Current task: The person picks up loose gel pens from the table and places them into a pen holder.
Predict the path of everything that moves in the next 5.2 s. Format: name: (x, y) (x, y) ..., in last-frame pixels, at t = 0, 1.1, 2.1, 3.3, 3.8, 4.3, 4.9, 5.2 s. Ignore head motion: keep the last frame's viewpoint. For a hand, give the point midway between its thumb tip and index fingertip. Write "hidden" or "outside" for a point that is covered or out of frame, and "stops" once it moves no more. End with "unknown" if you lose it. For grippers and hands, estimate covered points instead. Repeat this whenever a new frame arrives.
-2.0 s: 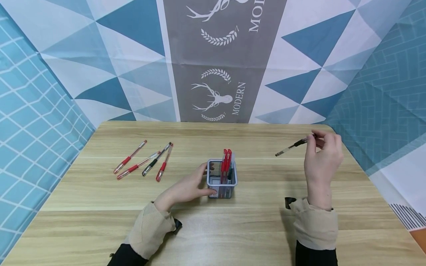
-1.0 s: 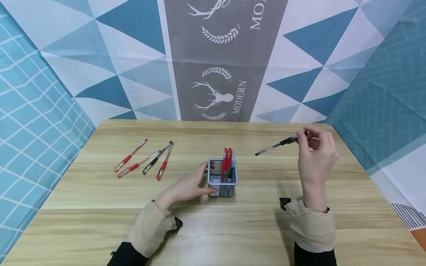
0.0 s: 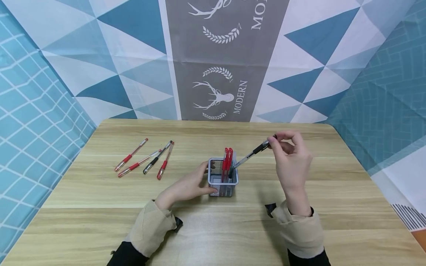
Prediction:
black gel pen: (253, 154) (226, 166) (223, 165) stops
left hand: (212, 176) (212, 176) (212, 176) (212, 177) (212, 176) (212, 176) (209, 179) (184, 171)
right hand: (269, 137) (222, 157) (221, 157) (224, 161) (226, 171) (218, 176) stops

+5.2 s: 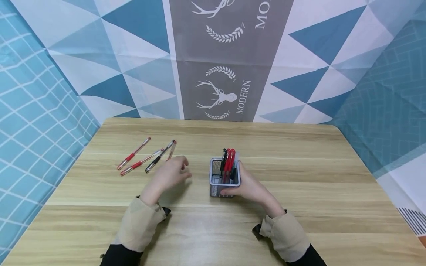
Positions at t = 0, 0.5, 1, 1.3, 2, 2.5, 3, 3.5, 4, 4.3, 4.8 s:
red gel pen: (172, 152) (169, 158) (170, 158) (172, 154) (168, 147) (172, 148) (190, 145) (203, 158) (213, 168) (216, 164) (219, 165)
left hand: (185, 171) (159, 177) (156, 177) (155, 167) (153, 145) (156, 139) (167, 138) (185, 146) (205, 154) (213, 150) (217, 156)

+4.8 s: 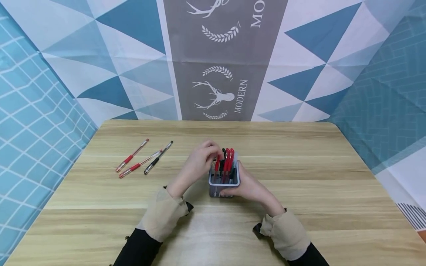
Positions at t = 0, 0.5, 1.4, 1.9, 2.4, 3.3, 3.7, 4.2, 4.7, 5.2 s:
black gel pen: (158, 157) (158, 157) (158, 157) (158, 157) (160, 155) (159, 152) (159, 146) (153, 147) (163, 150) (196, 156)
left hand: (215, 156) (213, 158) (170, 145) (140, 171) (142, 177) (139, 166) (135, 152) (139, 136) (149, 133) (177, 132)

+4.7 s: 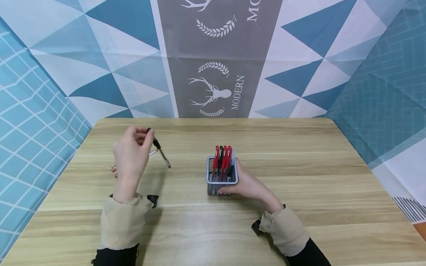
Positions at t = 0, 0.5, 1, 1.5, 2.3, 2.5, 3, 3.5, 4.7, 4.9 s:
black gel pen: (159, 149) (193, 155) (207, 155) (212, 158) (212, 161) stops
left hand: (144, 131) (173, 130) (198, 134) (213, 139) (213, 145) (213, 148) (213, 149) (213, 149) (132, 135) (130, 145)

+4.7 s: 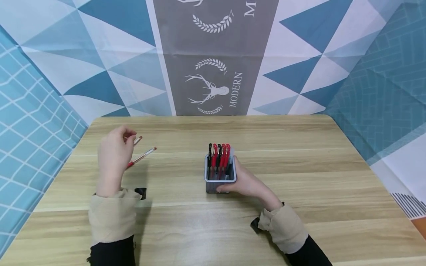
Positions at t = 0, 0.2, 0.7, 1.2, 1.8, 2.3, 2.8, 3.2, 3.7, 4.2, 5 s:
red gel pen: (138, 160) (138, 160) (138, 160) (137, 161) (135, 160) (136, 162) (138, 154) (140, 149) (135, 155) (157, 151) (198, 152)
left hand: (129, 134) (126, 144) (118, 163) (119, 170) (113, 179) (113, 181) (117, 164) (122, 151) (128, 139) (145, 129) (181, 135)

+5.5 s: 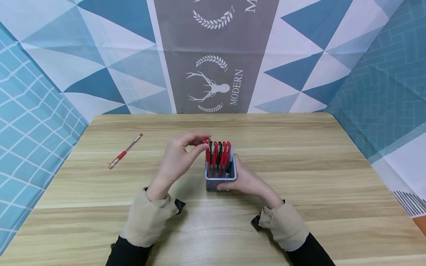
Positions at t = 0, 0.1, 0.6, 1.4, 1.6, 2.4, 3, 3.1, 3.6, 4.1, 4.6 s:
red gel pen: (126, 151) (126, 151) (126, 151) (126, 151) (126, 151) (126, 151) (126, 151) (126, 151) (126, 146) (117, 144) (112, 149)
left hand: (205, 141) (208, 143) (212, 149) (211, 149) (211, 150) (124, 143) (109, 166) (110, 166) (106, 153) (95, 140) (95, 131)

